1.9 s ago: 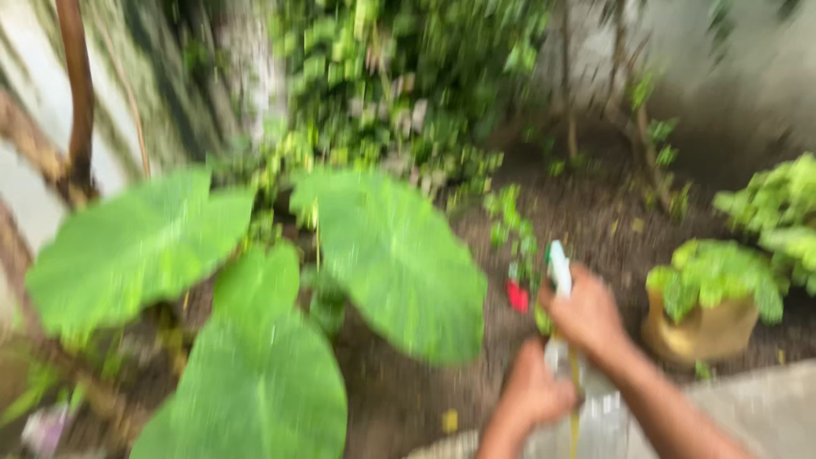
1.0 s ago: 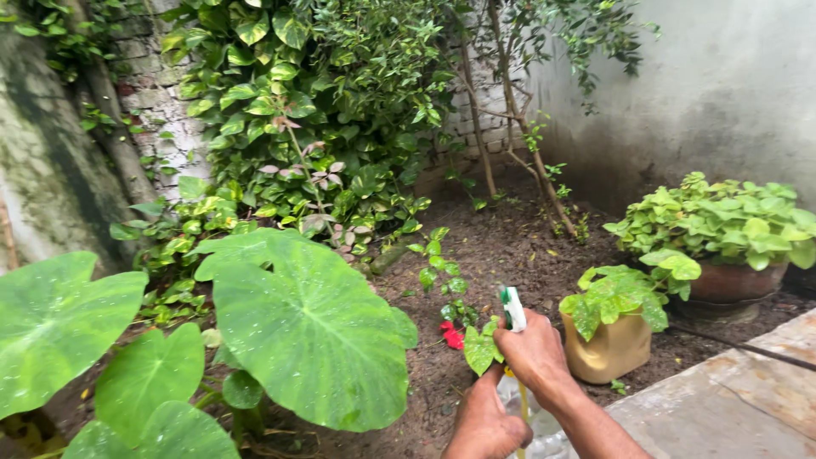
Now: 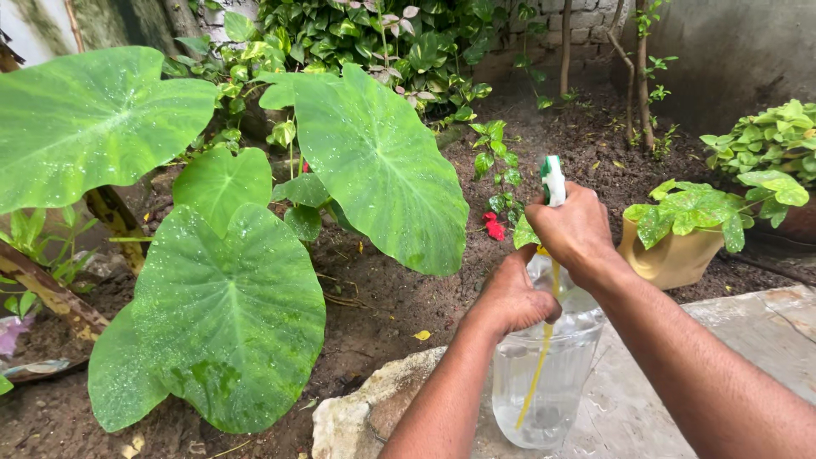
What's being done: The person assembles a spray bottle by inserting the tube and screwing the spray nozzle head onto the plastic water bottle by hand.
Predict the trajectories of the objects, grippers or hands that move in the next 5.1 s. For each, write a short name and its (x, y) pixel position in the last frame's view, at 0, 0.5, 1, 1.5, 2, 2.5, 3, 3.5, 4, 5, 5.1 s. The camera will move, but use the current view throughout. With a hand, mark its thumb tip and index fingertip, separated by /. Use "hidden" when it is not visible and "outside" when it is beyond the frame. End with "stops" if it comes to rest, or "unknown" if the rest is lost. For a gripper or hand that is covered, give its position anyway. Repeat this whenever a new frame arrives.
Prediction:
clear plastic spray bottle with white-green nozzle: (551, 334) (549, 338) (548, 337) (549, 336) (550, 335) (550, 333) (550, 335) (549, 334) (554, 336) (700, 316) (701, 318)
left hand: (552, 314)/(538, 247) (551, 316)/(541, 253) (552, 318)/(539, 257) (551, 318)/(537, 252) (551, 315)/(540, 254) (552, 314)/(539, 254) (552, 313)/(541, 255) (552, 314)/(539, 252) (556, 318)/(543, 264) (702, 327)/(691, 284) (689, 322)/(675, 282)
right hand: (535, 212)/(538, 205) (533, 214)/(540, 204) (530, 217)/(536, 208) (535, 218)/(537, 213) (530, 214)/(535, 203) (529, 215)/(533, 206) (534, 217)/(538, 213) (530, 217)/(535, 209) (529, 215)/(534, 204) (739, 248)/(740, 249) (735, 254)/(744, 252)

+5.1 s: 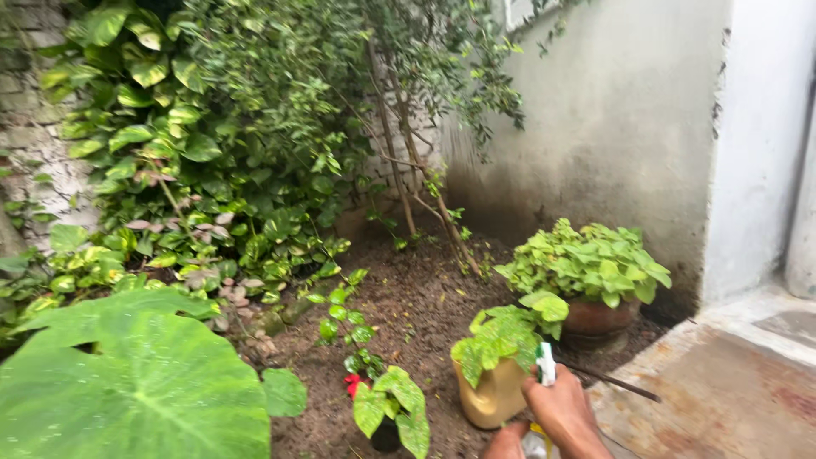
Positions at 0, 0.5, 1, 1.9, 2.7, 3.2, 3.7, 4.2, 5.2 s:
clear plastic spray bottle with white-green nozzle: (537, 444) outside outside outside outside outside outside outside outside
left hand: (534, 447)/(517, 403) outside/(540, 436) outside/(541, 439) outside/(539, 435) outside/(540, 427) outside/(531, 426) outside/(530, 428) outside/(529, 430) outside/(522, 417)
right hand: (530, 379)/(540, 371) (529, 392)/(531, 383) (516, 391)/(526, 377) (522, 388)/(530, 390) (518, 383)/(526, 382) (511, 387)/(518, 387) (509, 387)/(518, 389) (509, 393)/(514, 393) (502, 378)/(508, 382)

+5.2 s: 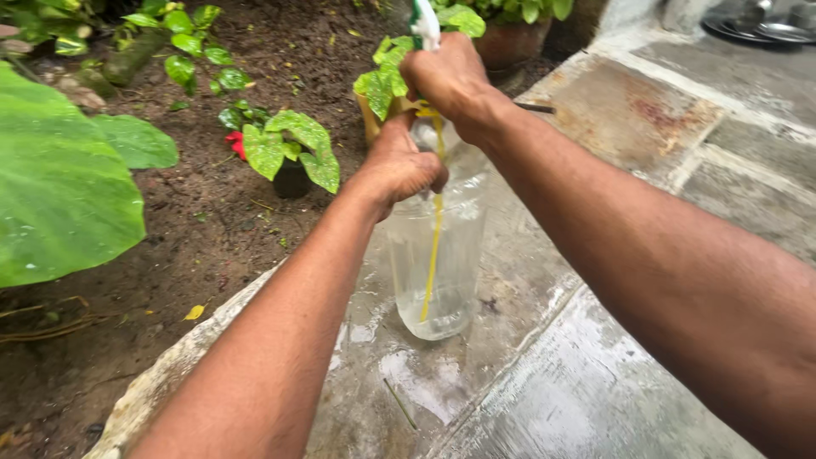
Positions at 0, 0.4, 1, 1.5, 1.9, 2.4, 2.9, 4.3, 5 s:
clear plastic spray bottle with white-green nozzle: (437, 212) (435, 222) (435, 222) (438, 223) (438, 225) (491, 208) (516, 214) (492, 213) (495, 217)
left hand: (441, 180)/(433, 120) (439, 183)/(425, 105) (435, 194)/(411, 116) (460, 195)/(427, 126) (456, 200)/(425, 138) (514, 188)/(481, 115) (539, 193)/(520, 123) (517, 199)/(512, 150) (514, 192)/(498, 126)
right hand: (412, 77)/(418, 84) (402, 79)/(400, 87) (404, 93)/(408, 97) (404, 88)/(401, 88) (403, 85)/(402, 80) (488, 60)/(484, 72) (528, 62)/(523, 73) (525, 85)/(528, 90) (496, 70)/(498, 74)

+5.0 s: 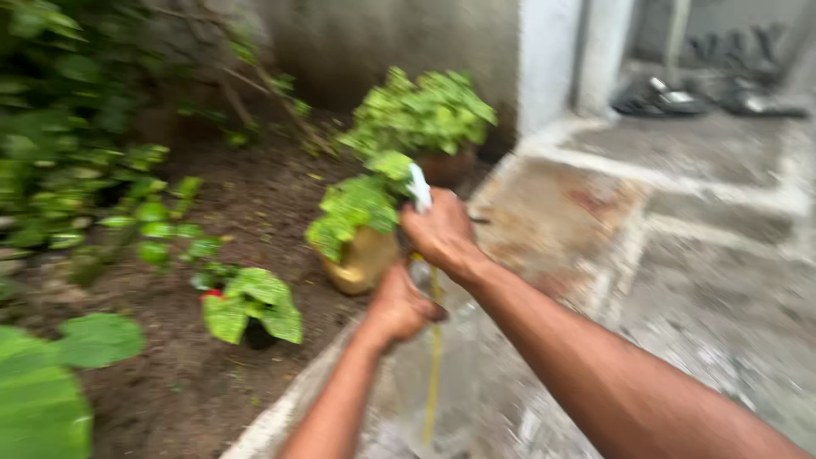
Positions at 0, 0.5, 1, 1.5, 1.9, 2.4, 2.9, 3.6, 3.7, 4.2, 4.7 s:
clear plastic spray bottle with white-green nozzle: (437, 342) (427, 334) (433, 322) (441, 320) (437, 308) (451, 263) (452, 261) (454, 272) (454, 271) (439, 275) (431, 268)
left hand: (448, 316)/(424, 253) (427, 317)/(399, 252) (434, 310)/(431, 255) (445, 301)/(436, 242) (439, 290)/(436, 233) (464, 244)/(425, 192) (461, 249)/(435, 199) (467, 252)/(447, 203) (470, 247)/(453, 200) (455, 244)/(426, 199) (444, 245)/(411, 202)
right hand: (409, 210)/(414, 209) (379, 217)/(390, 204) (405, 209)/(423, 195) (419, 205)/(431, 205) (417, 189)/(425, 189) (445, 153)/(462, 144) (440, 156)/(448, 150) (457, 162)/(465, 167) (455, 161)/(464, 161) (428, 170)/(440, 171) (416, 165)/(425, 168)

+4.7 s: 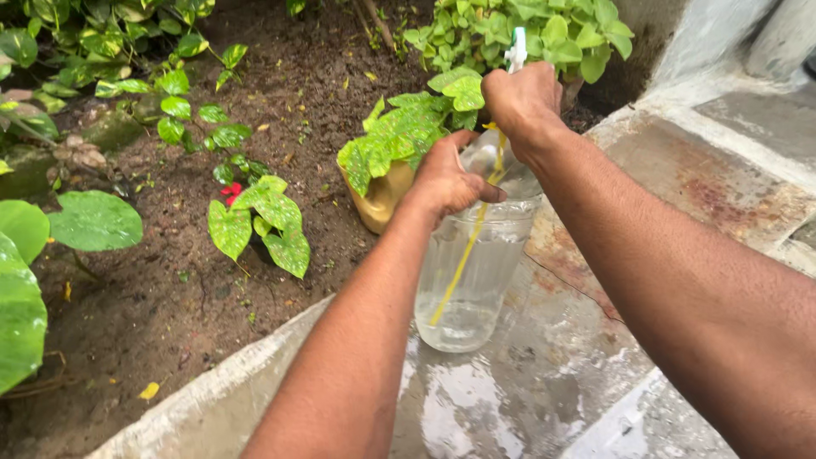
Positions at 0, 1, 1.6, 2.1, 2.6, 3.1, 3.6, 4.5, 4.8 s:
clear plastic spray bottle with white-green nozzle: (479, 224) (507, 208) (509, 200) (520, 202) (507, 210) stops
left hand: (503, 203)/(478, 136) (531, 194)/(509, 130) (527, 187)/(500, 121) (542, 179)/(507, 117) (535, 189)/(497, 119) (533, 199)/(501, 131) (526, 199)/(510, 129) (531, 197)/(501, 125) (528, 196)/(504, 127)
right hand: (498, 88)/(509, 93) (516, 67)/(530, 65) (517, 58)/(526, 55) (513, 70)/(514, 55) (515, 62)/(520, 65) (522, 70)/(529, 72) (519, 75)/(535, 65) (524, 67)/(529, 76) (520, 73)/(524, 74)

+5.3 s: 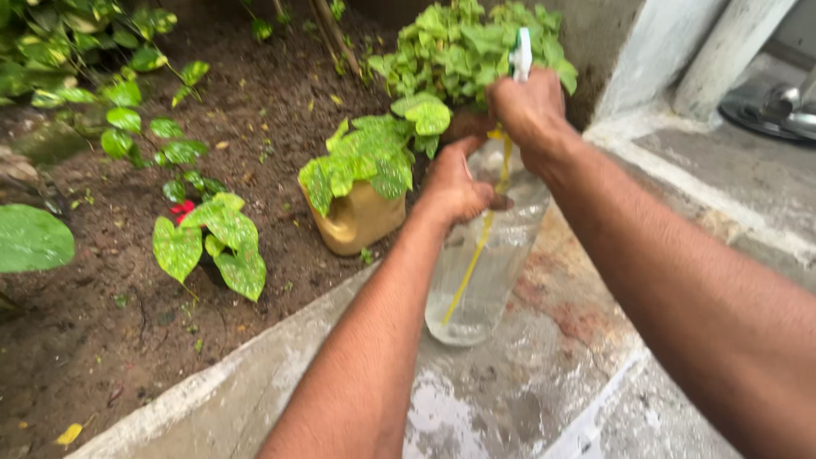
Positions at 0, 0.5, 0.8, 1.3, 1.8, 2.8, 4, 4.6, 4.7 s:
clear plastic spray bottle with white-green nozzle: (488, 227) (497, 194) (495, 194) (504, 166) (503, 172) (487, 247) (486, 247) (466, 257) (466, 258)
left hand: (510, 207)/(485, 137) (531, 179)/(505, 101) (526, 178)/(491, 96) (527, 147)/(488, 56) (524, 164)/(488, 80) (511, 229)/(475, 156) (503, 233)/(474, 171) (489, 241)/(446, 174) (484, 242)/(444, 178)
right hand: (497, 97)/(501, 97) (511, 35)/(522, 35) (512, 26)/(517, 36) outside outside (497, 102)/(512, 93) (476, 119)/(478, 115) (451, 124)/(458, 114) (449, 124)/(457, 117)

